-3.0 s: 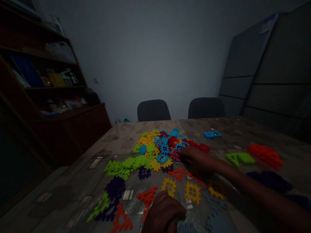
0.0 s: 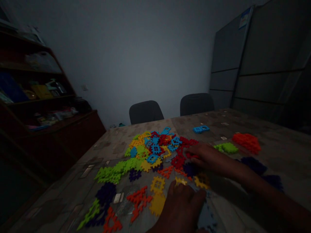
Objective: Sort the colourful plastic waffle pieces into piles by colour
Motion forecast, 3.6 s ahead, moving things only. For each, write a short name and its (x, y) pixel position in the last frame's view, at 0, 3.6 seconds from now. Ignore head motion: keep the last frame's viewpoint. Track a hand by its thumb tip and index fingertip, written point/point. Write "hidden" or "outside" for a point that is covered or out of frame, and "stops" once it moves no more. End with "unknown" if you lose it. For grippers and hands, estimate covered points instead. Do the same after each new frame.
grey waffle piece: (206, 217) (249, 186)
grey waffle piece: (187, 153) (273, 143)
left hand: (208, 231)/(207, 191) (234, 189)/(250, 170)
right hand: (190, 158)/(184, 158) (266, 143)/(265, 139)

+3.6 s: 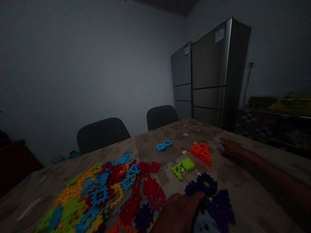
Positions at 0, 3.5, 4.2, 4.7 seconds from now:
grey waffle piece: (205, 221) (226, 148) hidden hidden
right hand: (217, 148)/(216, 144) (227, 148)/(227, 144) unknown

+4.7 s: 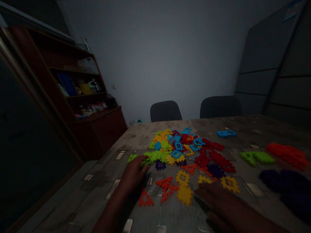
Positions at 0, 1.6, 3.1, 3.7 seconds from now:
orange triangle piece: (166, 188) (171, 200) (171, 203) (171, 203)
dark purple gear piece: (215, 170) hidden hidden (196, 193)
left hand: (148, 164)/(149, 160) (166, 189)/(173, 191) (144, 162)/(148, 156) (177, 191)/(183, 193)
right hand: (213, 217)/(192, 188) (217, 180)/(203, 167) unknown

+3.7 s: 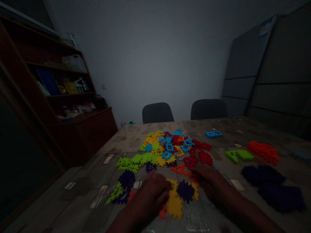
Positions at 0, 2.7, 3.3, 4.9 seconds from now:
orange triangle piece: (163, 211) (163, 211) (155, 198) hidden
orange triangle piece: (193, 178) (189, 189) (189, 190) (186, 178)
left hand: (167, 193)/(172, 195) (153, 197)/(161, 190) (149, 210)/(157, 195) unknown
right hand: (196, 177)/(187, 174) (191, 180)/(184, 174) (190, 181)/(185, 177) (186, 173)/(178, 168)

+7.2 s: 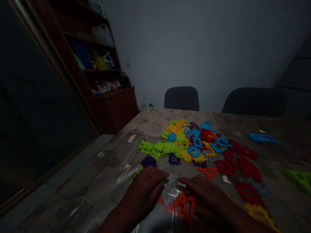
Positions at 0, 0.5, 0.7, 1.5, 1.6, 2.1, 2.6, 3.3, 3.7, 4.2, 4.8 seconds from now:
orange triangle piece: (162, 202) (162, 202) (157, 194) (162, 201) (155, 194) (156, 195) (160, 194) (164, 194) (165, 192) (166, 195) (165, 189)
orange triangle piece: (176, 206) (175, 207) (176, 208) (186, 204) (183, 205) (180, 205) stops
orange triangle piece: (187, 204) (181, 205) (182, 207) (189, 203) (186, 204) (181, 204) stops
orange triangle piece: (208, 172) (208, 172) (208, 172) (208, 172) (208, 172) (208, 172) (208, 172) (205, 173) (207, 174) (205, 188) (199, 184)
left hand: (162, 181)/(170, 180) (160, 180)/(167, 181) (164, 200)/(167, 193) (164, 192)/(163, 190) (153, 175)/(157, 177) (152, 200)/(161, 183) (152, 200)/(158, 197) (157, 189)/(165, 190) (156, 195)/(167, 195) (158, 184)/(169, 183) (156, 198)/(172, 184)
right hand: (193, 208)/(176, 181) (185, 208)/(169, 187) (186, 211)/(167, 188) (201, 206)/(184, 182) (195, 207)/(179, 184) (192, 206)/(174, 184) (206, 190)/(194, 175) (212, 175)/(202, 172) (216, 181)/(202, 166) (208, 180)/(201, 186) (206, 176)/(193, 170)

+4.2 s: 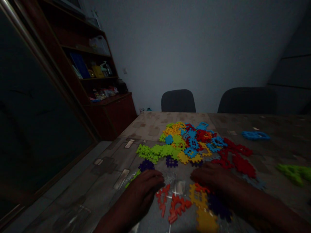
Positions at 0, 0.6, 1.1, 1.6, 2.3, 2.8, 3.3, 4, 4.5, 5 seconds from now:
orange triangle piece: (163, 197) (163, 192) (156, 183) (157, 184) (172, 207) (173, 207) (180, 209) (180, 216) (179, 223) (180, 211)
orange triangle piece: (178, 206) (178, 206) (178, 206) (178, 206) (174, 211) (173, 211) (181, 211) (181, 217) (181, 224) (181, 214)
orange triangle piece: (179, 205) (179, 205) (179, 205) (179, 205) (174, 209) (173, 209) (181, 210) (181, 216) (181, 223) (180, 212)
orange triangle piece: (201, 188) (196, 185) (196, 181) (174, 206) (173, 208) (173, 208) (180, 209) (180, 215) (181, 222) (180, 211)
left hand: (155, 187)/(166, 185) (154, 202)/(169, 187) (152, 191)/(162, 172) (155, 189)/(163, 172) outside/(174, 186) outside/(173, 186) (166, 223)/(170, 185) (160, 202)/(165, 181) (160, 201)/(165, 184) (165, 213)/(167, 219)
right hand: (204, 180)/(197, 187) (202, 176)/(190, 171) (208, 178)/(196, 163) (196, 214)/(178, 190) (191, 213)/(176, 196) (186, 215)/(172, 189) (198, 202)/(174, 181) (187, 212)/(170, 196) (177, 216)/(169, 208) (191, 211)/(178, 200)

